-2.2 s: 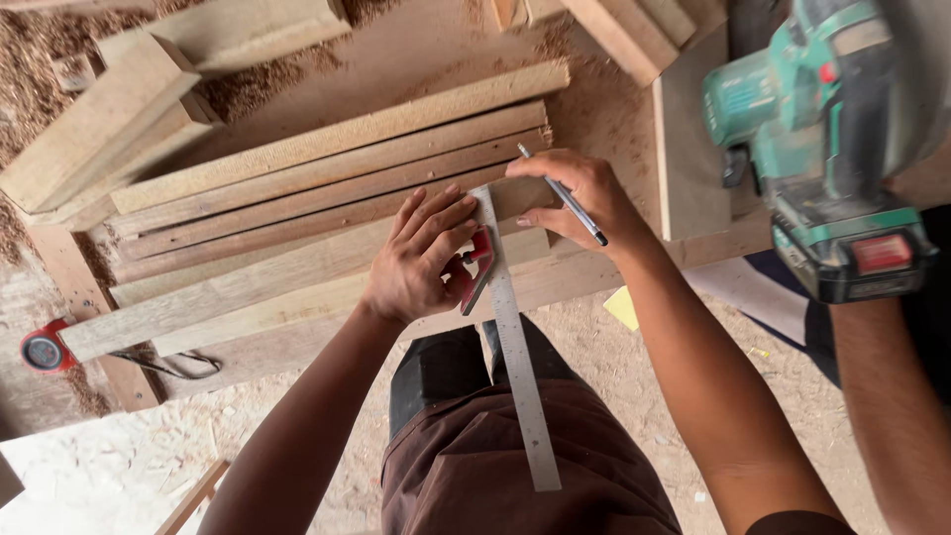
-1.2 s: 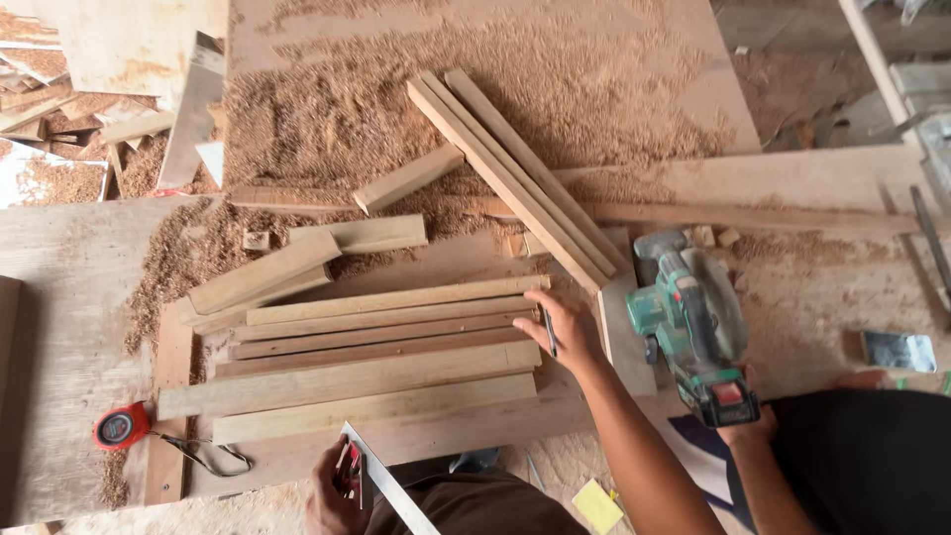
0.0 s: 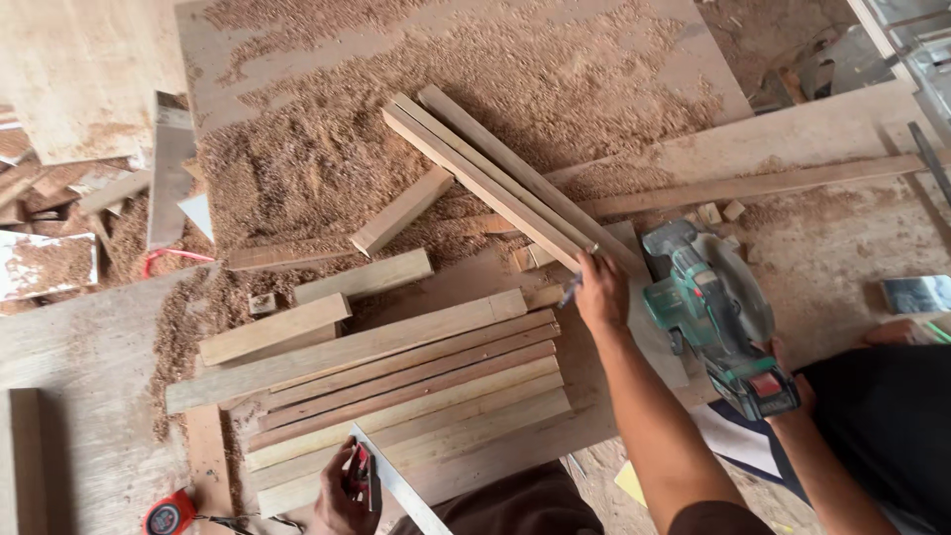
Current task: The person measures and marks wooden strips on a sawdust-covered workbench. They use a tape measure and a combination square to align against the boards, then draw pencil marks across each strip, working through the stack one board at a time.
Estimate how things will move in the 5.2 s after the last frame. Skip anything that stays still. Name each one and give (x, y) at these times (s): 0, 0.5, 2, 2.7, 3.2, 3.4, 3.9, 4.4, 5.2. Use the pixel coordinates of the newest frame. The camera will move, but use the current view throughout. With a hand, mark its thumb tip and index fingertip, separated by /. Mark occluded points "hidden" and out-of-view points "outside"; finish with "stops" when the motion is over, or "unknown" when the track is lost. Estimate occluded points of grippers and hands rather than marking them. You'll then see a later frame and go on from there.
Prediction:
combination square with red head: (386, 479) (393, 462) (363, 518) (364, 523) (482, 454) (530, 448) (543, 441) stops
silver and black pen: (572, 287) (583, 267) (555, 369) (470, 428) (570, 400) (568, 401) (572, 400) (587, 360) (575, 365)
long reddish-brown wooden strip: (487, 190) (491, 201) (391, 407) (379, 427) (365, 438) (372, 437) (377, 434) stops
left hand: (376, 454)/(346, 437) (366, 456)/(347, 431) (326, 494)/(309, 491) (332, 490)/(312, 492) (447, 418)/(450, 397) (507, 419)/(514, 400) (522, 426)/(532, 394) (514, 426)/(522, 391) (504, 427)/(518, 397)
right hand: (573, 264)/(577, 239) (563, 251)/(581, 247) (524, 353)/(542, 330) (441, 425)/(448, 402) (547, 389)/(550, 362) (549, 392)/(553, 362) (549, 388)/(554, 366) (542, 350)/(543, 354) (534, 362)/(544, 370)

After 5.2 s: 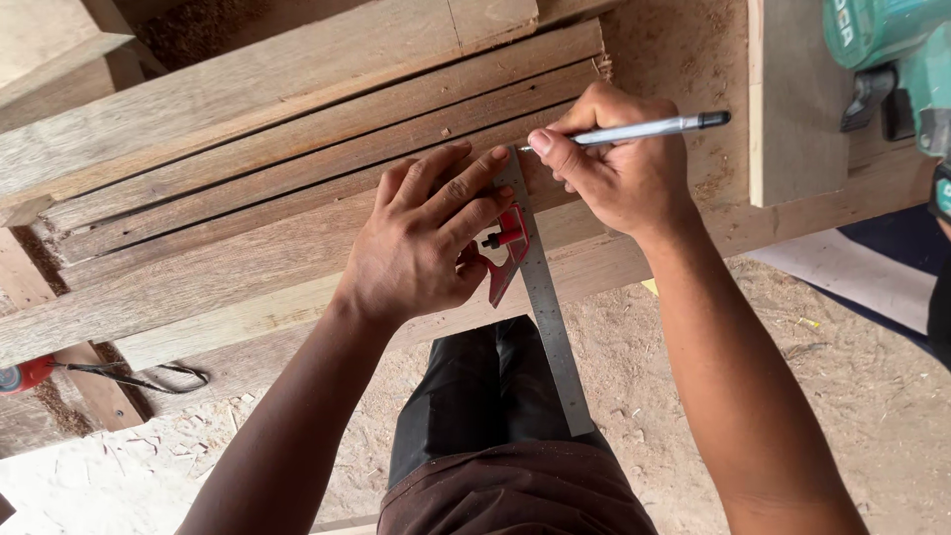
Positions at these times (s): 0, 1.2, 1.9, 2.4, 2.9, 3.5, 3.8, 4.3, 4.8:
combination square with red head: (536, 276) (531, 274) (529, 278) (534, 276) (534, 277) (527, 297) (509, 317) (522, 271) (527, 271)
silver and black pen: (630, 132) (633, 131) (621, 141) (621, 147) (632, 159) (630, 162) (624, 138) (624, 141) (621, 147)
long reddish-brown wooden strip: (275, 256) (281, 253) (293, 249) (294, 255) (295, 254) (272, 253) (274, 258) (278, 253) (271, 245)
left hand: (478, 247)/(503, 198) (474, 248)/(499, 203) (471, 248)/(492, 209) (469, 248)/(499, 204) (472, 246)/(500, 204) (466, 244)/(490, 209) (463, 260)/(479, 229) (480, 244)/(505, 196) (470, 244)/(494, 198)
right hand: (539, 127)/(560, 143) (546, 126)/(564, 134) (522, 139)/(550, 145) (524, 140)/(552, 144) (525, 148)/(563, 166) (555, 195)/(564, 138) (560, 183)/(564, 131) stops

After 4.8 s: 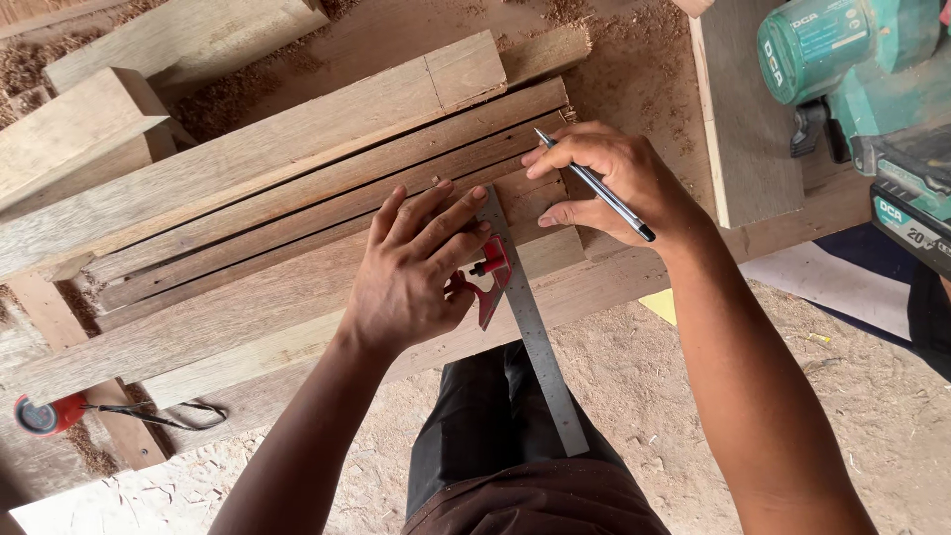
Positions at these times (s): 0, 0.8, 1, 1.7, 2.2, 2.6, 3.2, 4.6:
silver and black pen: (594, 184) (598, 185) (588, 197) (600, 180) (663, 243) (641, 314) (765, 299) (647, 239)
long reddish-brown wooden strip: (285, 288) (282, 288) (282, 289) (285, 288) (296, 289) (308, 285) (291, 233) (293, 193)
left hand: (465, 278)/(484, 235) (459, 280)/(476, 239) (457, 279)/(475, 242) (461, 284)/(479, 240) (468, 280)/(475, 229) (456, 280)/(428, 164) (381, 248)/(323, 133) (413, 258)/(241, 238)
right hand: (540, 221)/(539, 176) (528, 176)/(534, 174) (516, 185)/(533, 191) (535, 172)/(542, 179) (495, 292)/(477, 302) (498, 226)/(488, 225) (720, 225)/(700, 217) (605, 239)/(639, 185)

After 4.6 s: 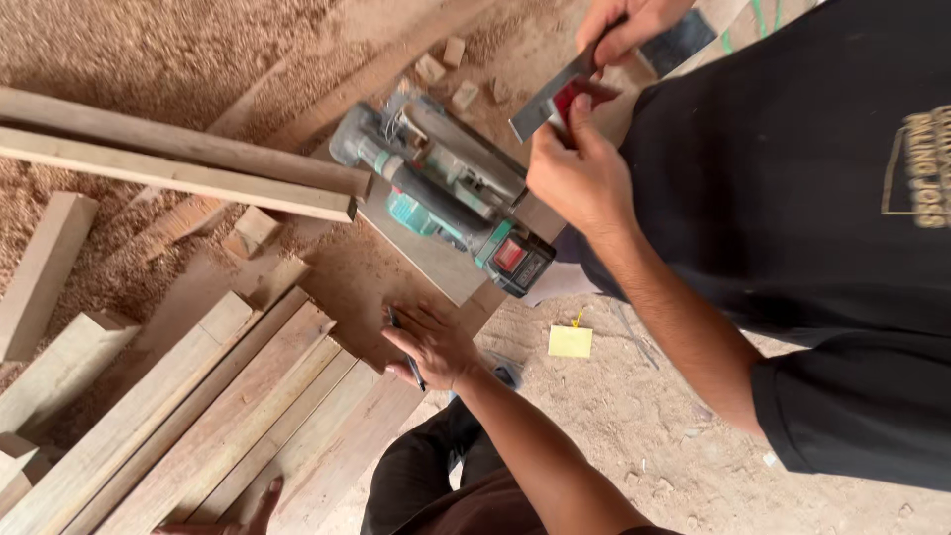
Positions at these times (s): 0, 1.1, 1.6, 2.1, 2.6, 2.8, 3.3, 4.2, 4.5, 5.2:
combination square with red head: (569, 86) (569, 86) (569, 86) (569, 86) (569, 86) (569, 86) (569, 86) outside (257, 500) (227, 440)
silver and black pen: (406, 349) (408, 349) (409, 351) (408, 351) (407, 352) (408, 367) (437, 369) (485, 371) (383, 429) (370, 399)
long reddish-brown wooden strip: (201, 431) (201, 431) (201, 431) (201, 431) (201, 431) (201, 431) (201, 431) (201, 431) (201, 431) (221, 456)
left hand: (268, 447)/(128, 508) (270, 452)/(117, 517) (277, 467)/outside (281, 468)/(134, 534) (287, 462)/(181, 507) (277, 473)/(134, 522) (459, 341)/(463, 319) (261, 505)/(220, 474) (332, 449)/(281, 406) (296, 397)/(267, 340)
right hand: (379, 364)/(380, 323) (381, 366)/(382, 321) (381, 366)/(382, 324) (380, 366)/(381, 326) (373, 365)/(376, 324) (375, 375)/(370, 337) (415, 428)/(391, 399) (439, 379)/(431, 361) (347, 438)/(339, 423) (342, 388)/(335, 373)

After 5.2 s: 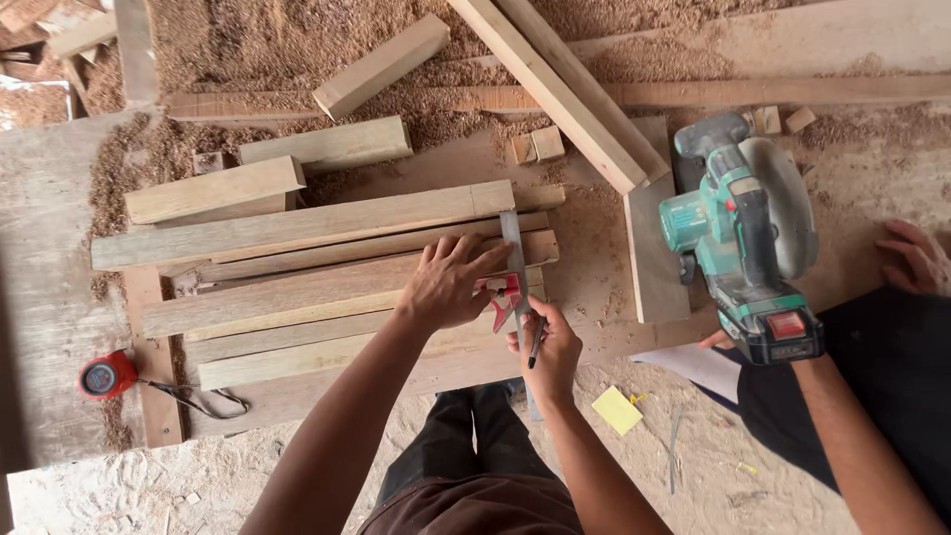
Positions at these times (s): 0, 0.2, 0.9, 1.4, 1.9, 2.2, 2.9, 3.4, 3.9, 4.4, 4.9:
combination square with red head: (517, 297) (505, 295) (528, 270) (538, 275) (554, 268) (559, 263) (551, 265) (551, 264) (555, 266) (548, 268) (547, 273)
silver and black pen: (536, 340) (525, 346) (529, 347) (559, 271) (556, 274) (557, 280) (559, 257) (556, 257) (554, 256) (555, 288) (585, 336)
long reddish-brown wooden strip: (349, 285) (346, 289) (338, 298) (336, 298) (332, 300) (328, 303) (327, 306) (328, 304) (326, 304) (331, 300) (333, 300)
left hand: (497, 295)/(515, 238) (504, 288)/(514, 236) (501, 286)/(505, 240) (504, 288)/(502, 245) stops
right hand: (523, 315)/(524, 300) (516, 315)/(515, 304) (513, 319)/(517, 308) (528, 263)/(538, 240) (515, 282)/(537, 244) (530, 274)/(540, 247) (522, 243)/(531, 255) (518, 242)/(527, 254) (517, 241)/(526, 254) (516, 273)/(533, 291) (555, 294)/(555, 293)

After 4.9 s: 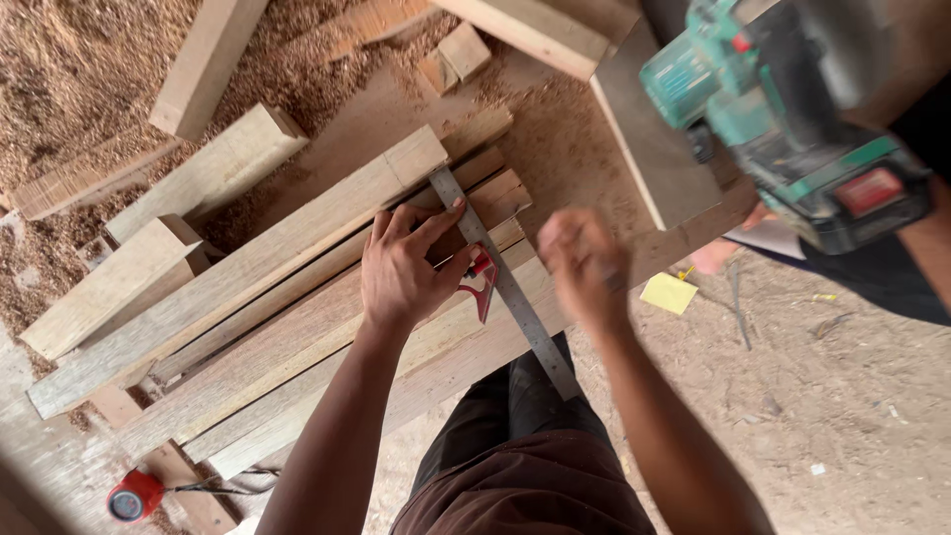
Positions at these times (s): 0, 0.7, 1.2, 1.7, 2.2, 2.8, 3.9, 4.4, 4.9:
combination square with red head: (498, 276) (620, 335) (606, 323) (605, 326) (605, 323) (610, 312) (484, 303) (492, 306) (487, 314)
silver and black pen: (602, 270) (653, 397) (612, 358) (614, 360) (616, 360) (614, 349) (483, 342) (556, 312) (550, 221)
long reddish-brown wooden strip: (324, 317) (287, 341) (276, 355) (261, 358) (267, 350) (280, 376) (304, 354) (300, 354) (310, 345)
left hand: (476, 253)/(457, 203) (461, 256)/(415, 189) (459, 271)/(437, 231) (450, 276)/(399, 206) (449, 288)/(412, 207) (440, 280)/(437, 247) (473, 294)/(460, 233) (466, 284)/(453, 234) (467, 292)/(457, 245)
right hand: (549, 234)/(549, 230) (635, 376)/(649, 363) (619, 357)/(631, 333) (615, 359)/(631, 333) (615, 360)/(632, 332) (627, 360)/(642, 330) (506, 345)/(513, 327) (537, 291)/(546, 281) (493, 199)/(487, 206)

